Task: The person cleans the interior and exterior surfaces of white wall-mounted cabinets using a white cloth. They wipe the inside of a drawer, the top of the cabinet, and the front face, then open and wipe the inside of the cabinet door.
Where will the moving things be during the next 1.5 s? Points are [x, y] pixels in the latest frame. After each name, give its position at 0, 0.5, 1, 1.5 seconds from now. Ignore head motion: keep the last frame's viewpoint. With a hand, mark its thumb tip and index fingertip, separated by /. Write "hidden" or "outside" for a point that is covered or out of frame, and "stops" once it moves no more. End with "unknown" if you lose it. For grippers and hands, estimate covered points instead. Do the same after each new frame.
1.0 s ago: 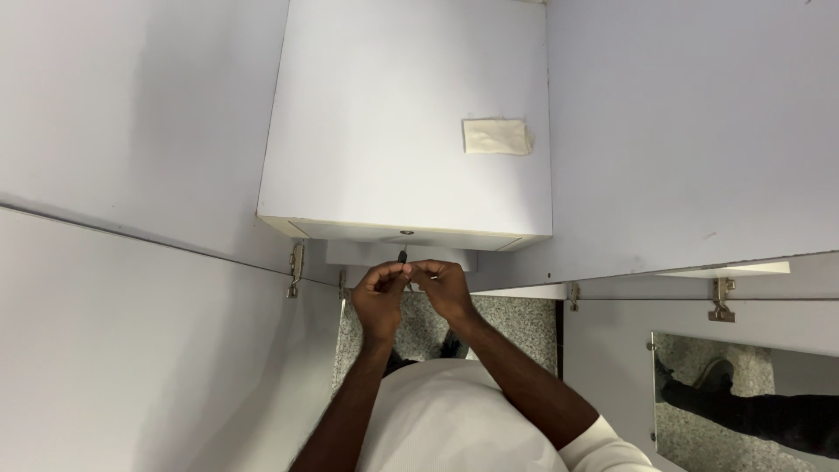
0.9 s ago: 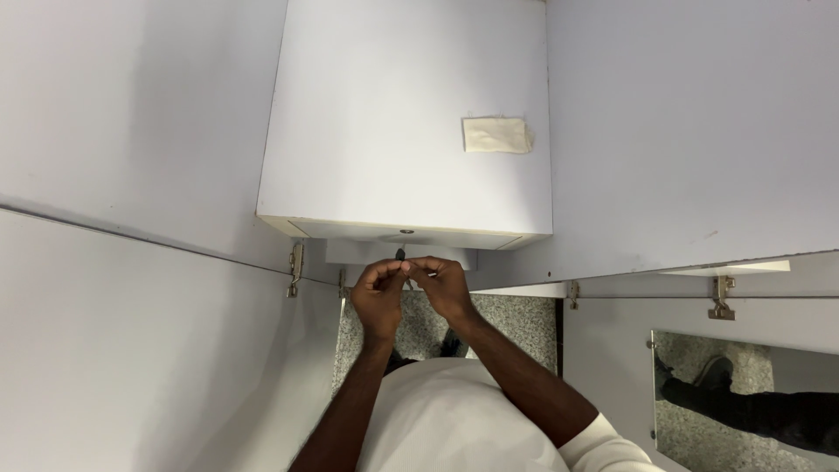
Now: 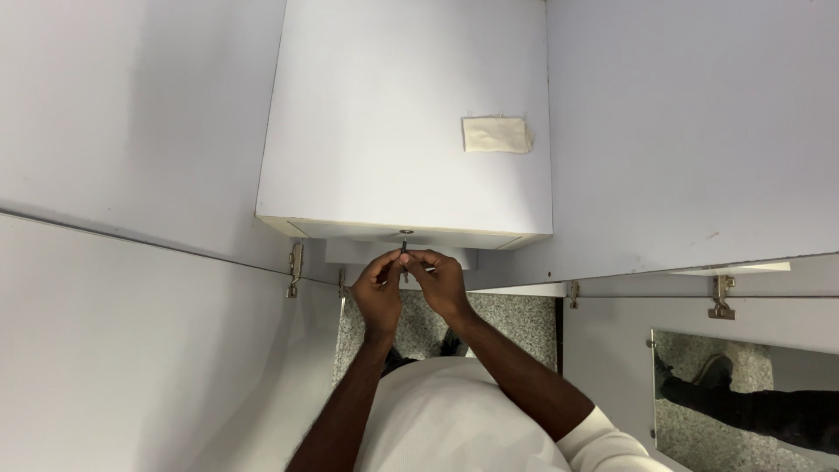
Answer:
left hand: [401, 260]/[400, 250] [406, 257]/[406, 250] [406, 259]/[411, 249] [408, 249]/[416, 245]
right hand: [405, 261]/[402, 256] [410, 254]/[405, 256] [411, 250]/[415, 254] [413, 255]/[419, 254]

